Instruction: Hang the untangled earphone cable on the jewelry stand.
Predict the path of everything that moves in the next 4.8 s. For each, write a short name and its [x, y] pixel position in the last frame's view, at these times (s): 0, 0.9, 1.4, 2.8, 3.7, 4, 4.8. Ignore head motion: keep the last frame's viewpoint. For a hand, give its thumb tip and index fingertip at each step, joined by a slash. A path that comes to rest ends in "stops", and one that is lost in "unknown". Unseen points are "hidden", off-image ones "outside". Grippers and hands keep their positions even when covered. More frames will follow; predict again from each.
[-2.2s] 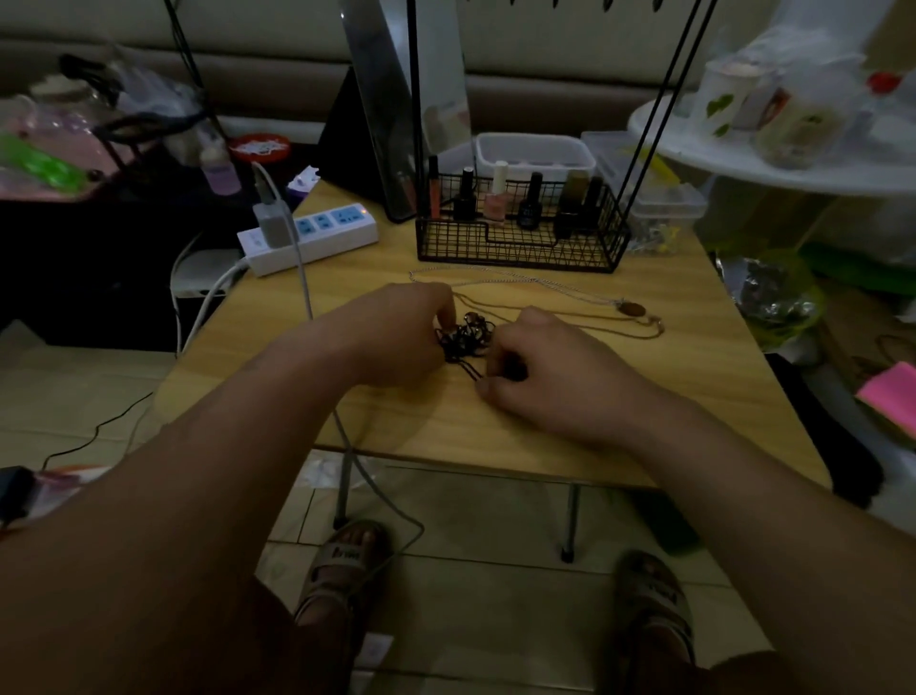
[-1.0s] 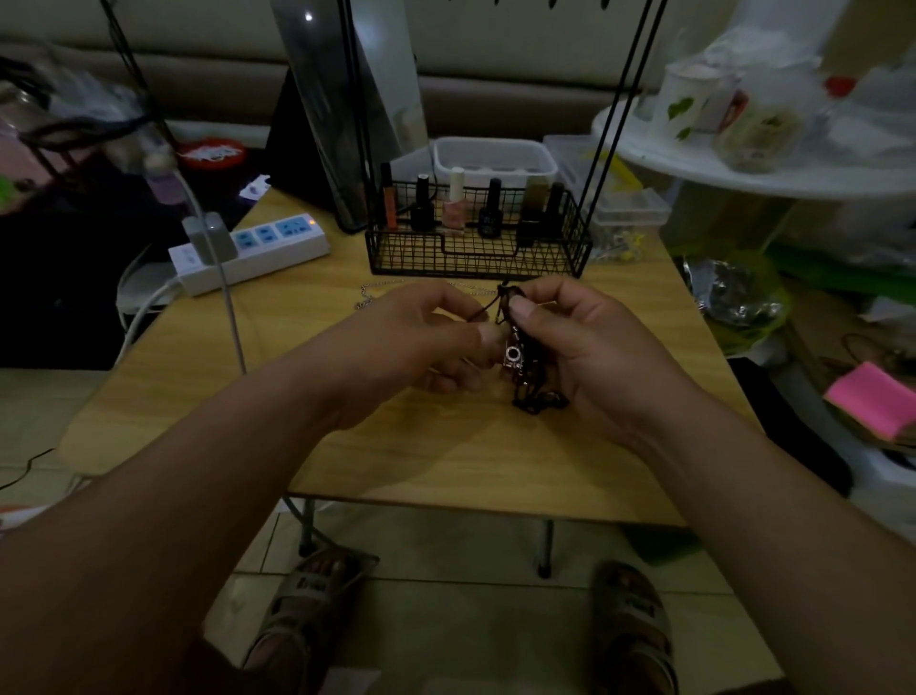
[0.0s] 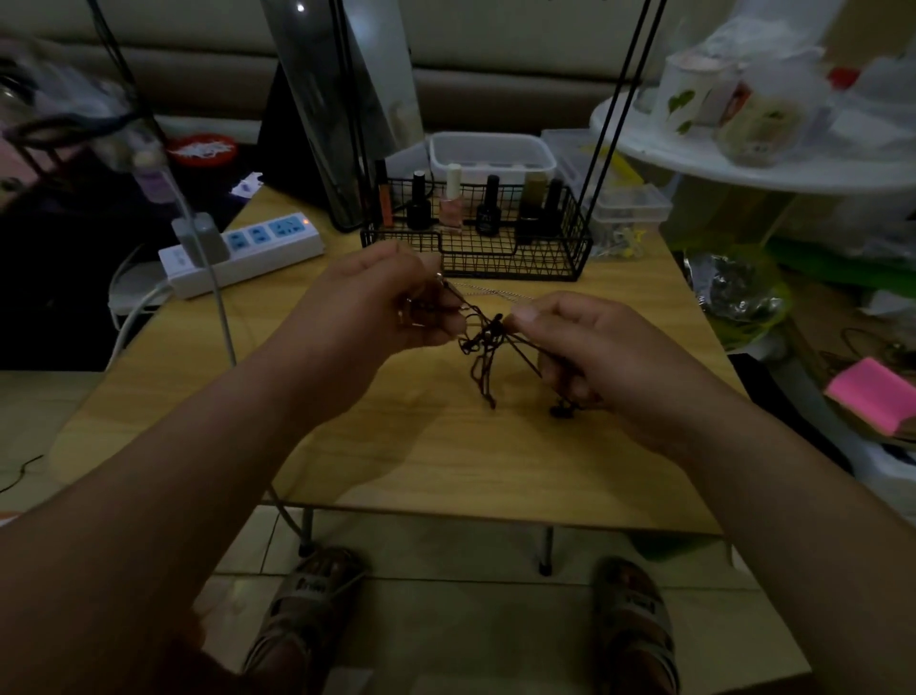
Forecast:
tangled black cord with silver pendant: [490, 335] [508, 340] [512, 350] [543, 352] [527, 353] [533, 353] [562, 335]
left hand: [430, 261]/[435, 282] [510, 359]/[497, 359] [517, 360]/[504, 355] [461, 272]/[474, 297] [508, 380]/[524, 366] [512, 379]/[509, 387] [410, 248]/[417, 265]
right hand: [514, 313]/[506, 328] [531, 330]/[519, 358] [532, 339]/[524, 364] [573, 288]/[551, 336] [533, 364]/[531, 380] [550, 358]/[536, 367] [576, 299]/[556, 345]

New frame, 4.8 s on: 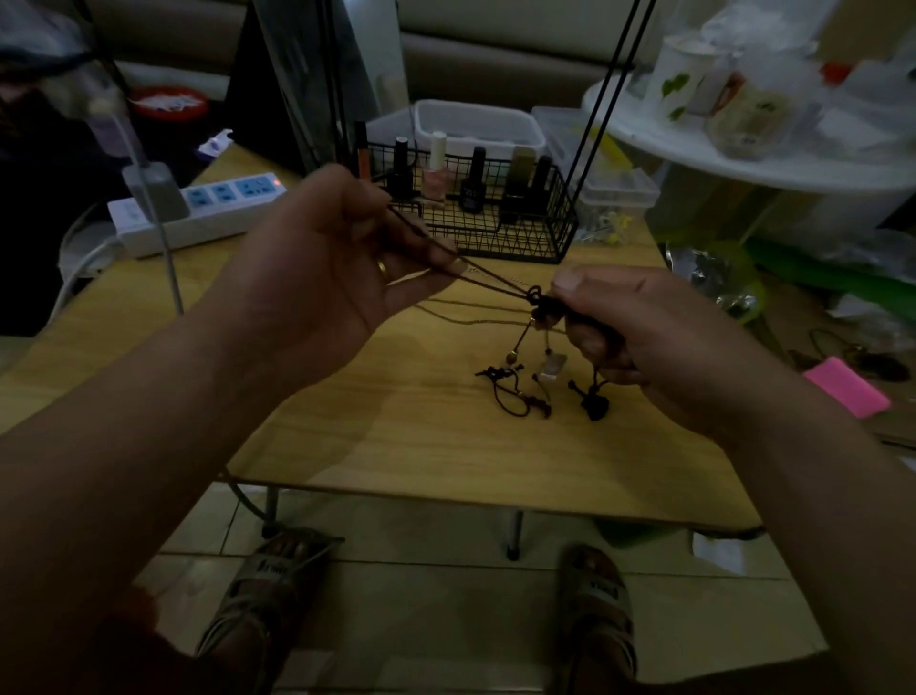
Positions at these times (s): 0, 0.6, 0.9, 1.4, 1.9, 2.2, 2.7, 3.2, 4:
tangled black cord with silver pendant: [542, 311] [528, 305] [533, 302] [524, 309] [543, 297] [543, 301] [554, 312] [559, 314] [545, 314]
left hand: [385, 209]/[392, 226] [488, 268]/[483, 267] [520, 311]/[527, 304] [504, 293]/[509, 290] [549, 320]/[530, 335] [515, 295]/[492, 315] [451, 266]/[465, 249] [437, 249]/[431, 270] [535, 338]/[530, 350]
right hand: [559, 275]/[536, 323] [551, 305]/[525, 318] [553, 319]/[541, 310] [555, 310]/[546, 314] [571, 281]/[559, 300] [580, 272]/[571, 293] [567, 275]/[550, 291] [586, 273]/[550, 316] [567, 305]/[545, 331]

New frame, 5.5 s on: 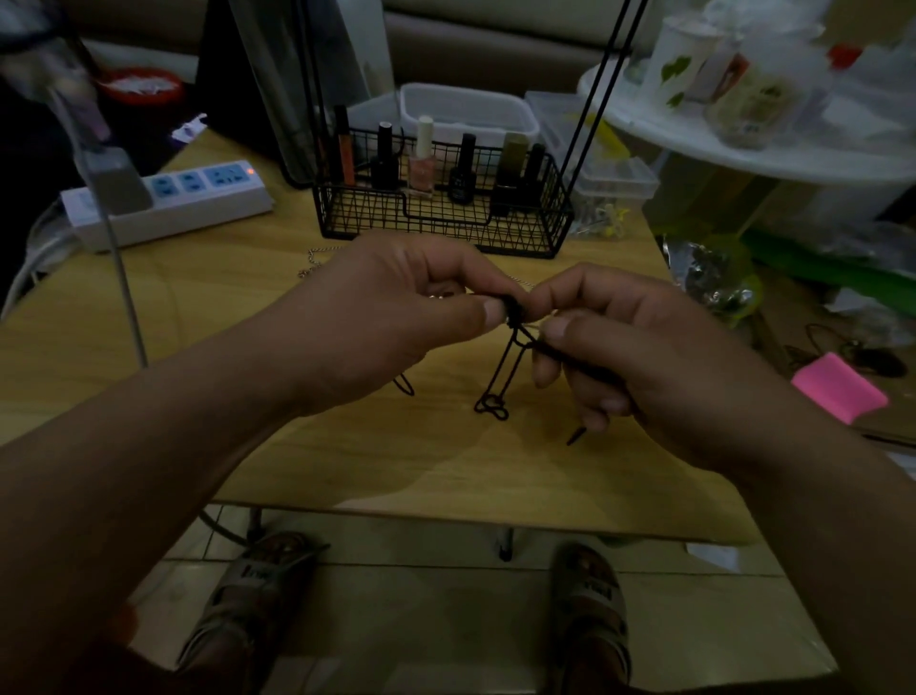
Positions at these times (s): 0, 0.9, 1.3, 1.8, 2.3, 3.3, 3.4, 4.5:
tangled black cord with silver pendant: [515, 318] [506, 282] [501, 262] [482, 338] [507, 355] [492, 333] [493, 327] [447, 362]
left hand: [491, 307]/[517, 306] [478, 275]/[489, 276] [465, 262]/[474, 259] [468, 333]/[465, 342] [500, 361]/[511, 352] [484, 308]/[488, 329] [483, 305]/[486, 326] [458, 288]/[473, 306]
right hand: [543, 328]/[519, 319] [541, 338]/[548, 324] [567, 351]/[551, 291] [526, 348]/[531, 343] [528, 348]/[532, 344] [539, 355]/[555, 352] [556, 333]/[568, 338] [491, 383]/[481, 390]

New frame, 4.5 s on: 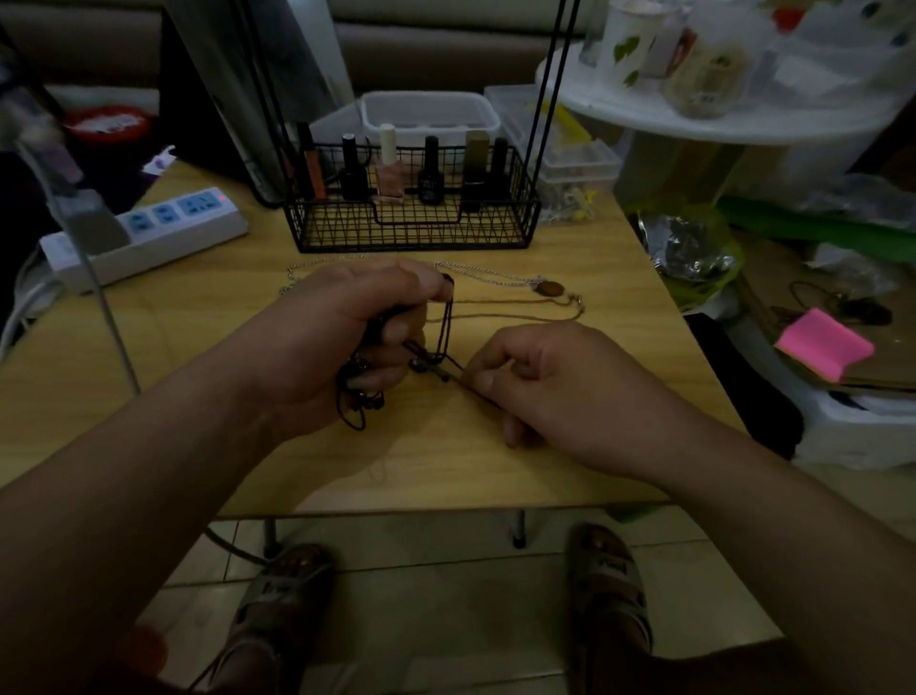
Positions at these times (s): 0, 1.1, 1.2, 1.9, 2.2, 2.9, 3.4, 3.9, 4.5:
tangled black cord with silver pendant: [428, 360] [452, 378] [460, 374] [406, 312] [403, 279] [438, 333] [465, 329] [484, 316] [489, 320]
left hand: [429, 287]/[445, 303] [436, 284]/[469, 303] [431, 273]/[475, 284] [417, 282]/[475, 244] [382, 227]/[414, 183] [438, 264]/[478, 217] [457, 288]/[503, 224] [460, 340]/[506, 262] [456, 316]/[489, 276]
right hand: [473, 375]/[465, 382] [474, 371]/[464, 371] [476, 381]/[467, 371] [421, 384]/[397, 375] [490, 303]/[471, 368] [486, 406]/[474, 418] [479, 351]/[474, 363] [518, 307]/[502, 325] [511, 323]/[506, 337]

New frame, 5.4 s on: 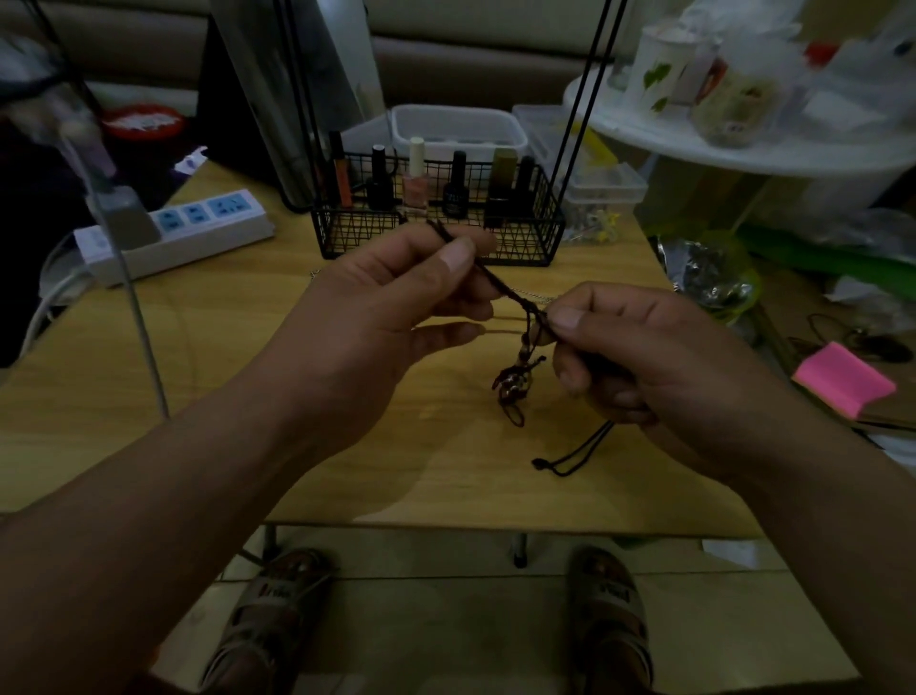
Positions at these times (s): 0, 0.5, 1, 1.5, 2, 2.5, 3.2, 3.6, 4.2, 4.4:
tangled black cord with silver pendant: [531, 318] [510, 328] [497, 384] [500, 396] [522, 386] [500, 342] [494, 378] [499, 373] [526, 359] [523, 353]
left hand: [460, 260]/[491, 256] [428, 277]/[433, 285] [420, 356]/[432, 340] [454, 414]/[443, 402] [526, 366]/[530, 367] [491, 332]/[491, 331] [492, 346]/[490, 350] [489, 351]/[489, 341] [494, 360]/[501, 354] [504, 354]/[517, 334]
right hand: [560, 318]/[551, 343] [563, 333]/[553, 371] [576, 394]/[552, 363] [578, 364]/[554, 345] [575, 327]/[560, 313] [563, 345]/[561, 329] [509, 359]/[517, 365] [553, 323]/[540, 317] [553, 329]/[532, 348] [558, 322]/[536, 344]

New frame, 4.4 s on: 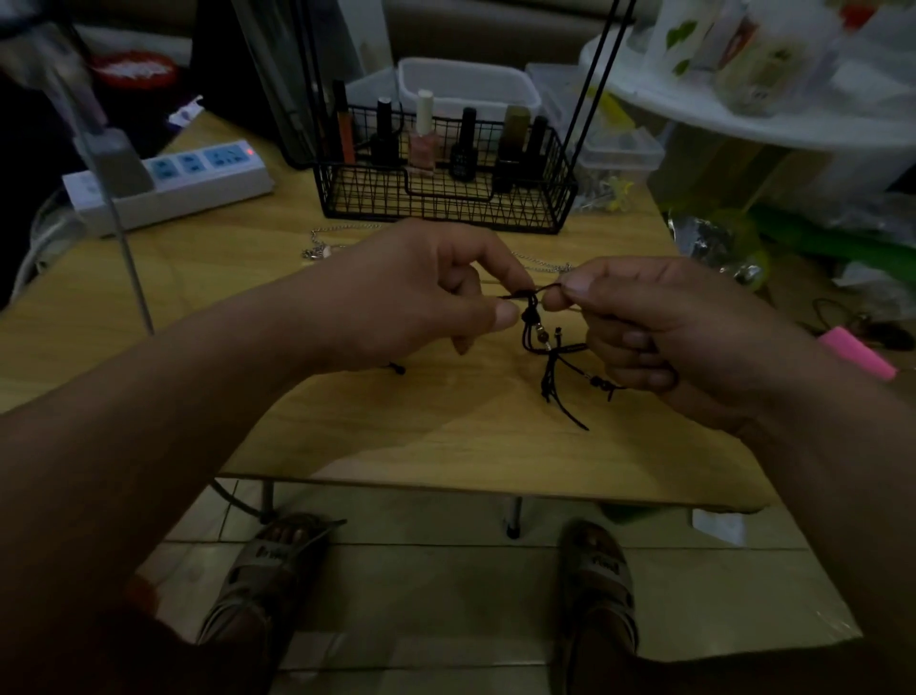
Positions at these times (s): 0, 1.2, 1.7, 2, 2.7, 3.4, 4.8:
tangled black cord with silver pendant: [532, 315] [531, 354] [524, 367] [524, 367] [536, 337] [544, 353] [530, 354]
left hand: [513, 315]/[526, 296] [516, 375]/[540, 326] [517, 385]/[521, 381] [502, 391]/[528, 320] [522, 349]/[519, 366] [518, 331]/[530, 355] [528, 286]/[506, 330]
right hand: [570, 284]/[545, 308] [568, 310]/[553, 317] [569, 350]/[554, 341] [594, 321]/[571, 306] [574, 246]/[522, 240] [559, 303]/[525, 283] [562, 364]/[543, 368]

